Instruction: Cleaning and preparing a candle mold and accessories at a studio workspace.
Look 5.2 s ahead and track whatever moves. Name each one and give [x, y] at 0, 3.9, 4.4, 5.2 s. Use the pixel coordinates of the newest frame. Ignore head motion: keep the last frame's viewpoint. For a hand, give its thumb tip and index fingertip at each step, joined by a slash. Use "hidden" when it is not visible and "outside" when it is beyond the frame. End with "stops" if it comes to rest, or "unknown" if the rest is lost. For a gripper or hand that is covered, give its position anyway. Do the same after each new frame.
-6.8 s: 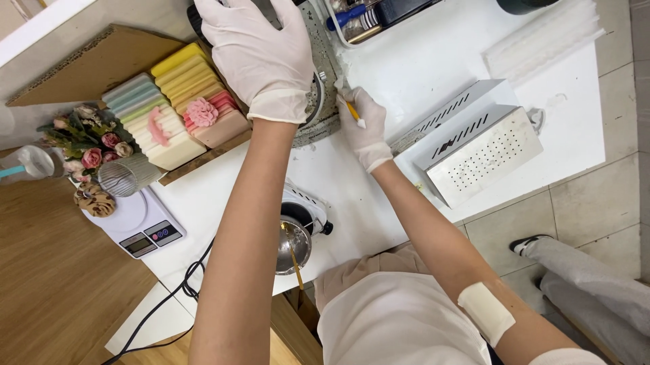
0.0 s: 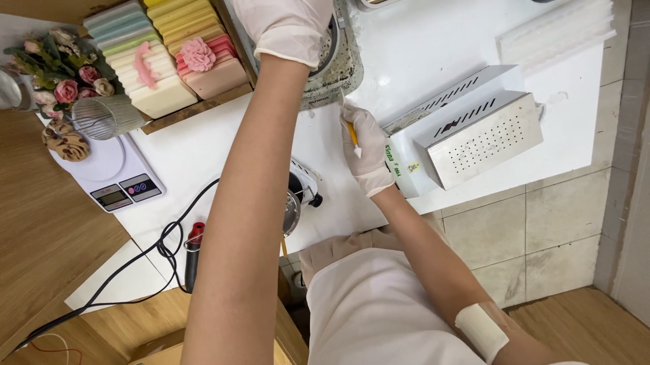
yellow-handled scraper tool: [351, 132] [398, 150] [392, 190] [390, 216]
right hand: [340, 125]/[340, 119] [389, 140]/[386, 140] [404, 183]/[390, 182] [398, 215]/[390, 219]

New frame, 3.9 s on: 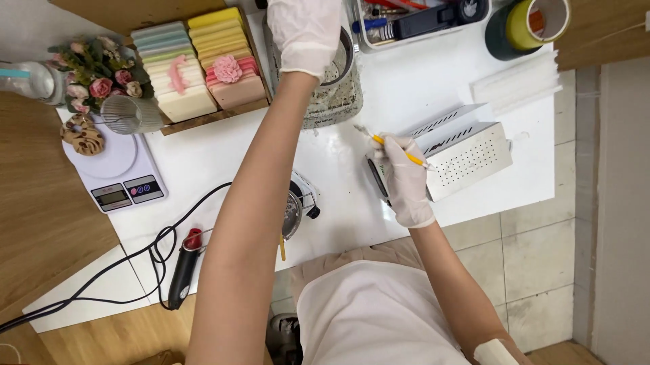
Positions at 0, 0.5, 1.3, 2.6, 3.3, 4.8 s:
yellow-handled scraper tool: [396, 149] [392, 179] [389, 204] [383, 188] [282, 246] [143, 242]
small white tissue wad: hidden hidden hidden hidden [344, 196] [307, 148]
right hand: [389, 140]/[386, 140] [402, 172]/[390, 172] [396, 203]/[389, 206] [395, 202]/[388, 215] [357, 192]/[349, 189] [310, 142]/[314, 135]

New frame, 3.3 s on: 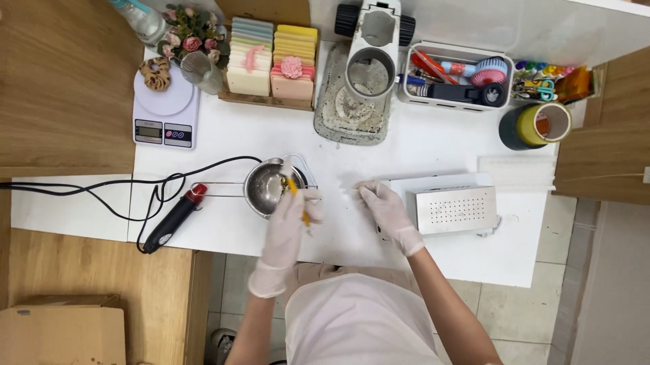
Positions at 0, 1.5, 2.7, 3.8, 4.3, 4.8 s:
yellow-handled scraper tool: [295, 191] [182, 155] [361, 171] [362, 178] [367, 181] [378, 176]
small white tissue wad: [350, 190] [332, 147] [372, 162] [383, 160] [381, 162] [391, 160]
left hand: [299, 197]/[318, 197] [185, 165]/[197, 156] [357, 180]/[357, 176] [358, 187]/[356, 180] [365, 189]/[363, 178] [370, 188]/[374, 173]
right hand: [363, 187]/[355, 187] [336, 142]/[341, 138] [373, 171]/[373, 161] [389, 161]/[387, 157] [387, 166]/[385, 160] [395, 168]/[396, 160]

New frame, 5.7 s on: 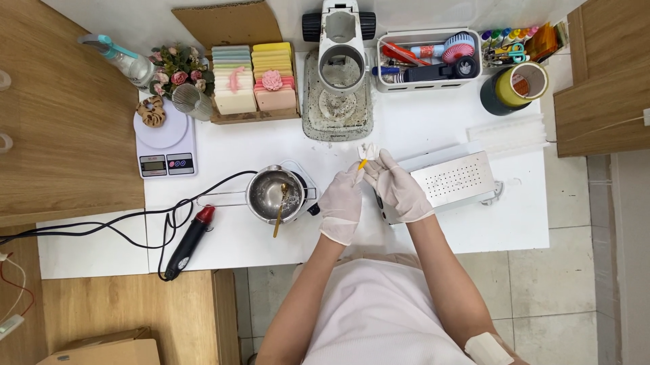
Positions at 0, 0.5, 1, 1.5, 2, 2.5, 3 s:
yellow-handled scraper tool: [362, 165] [359, 172] [339, 179] [353, 164] [343, 166] [350, 164] [356, 162]
small white tissue wad: [369, 152] [359, 158] [375, 147] [365, 154] [387, 144] [368, 149] [368, 148]
left hand: [357, 175]/[358, 163] [355, 182]/[354, 179] [345, 184]/[344, 185] [362, 164]/[363, 167] [354, 165]/[359, 171] [363, 163]/[365, 165] [367, 167]/[366, 175]
right hand: [385, 152]/[371, 152] [367, 156]/[361, 159] [381, 145]/[374, 148] [373, 159]/[366, 157] [392, 145]/[387, 146] [379, 152]/[374, 153] [372, 151]/[368, 152]

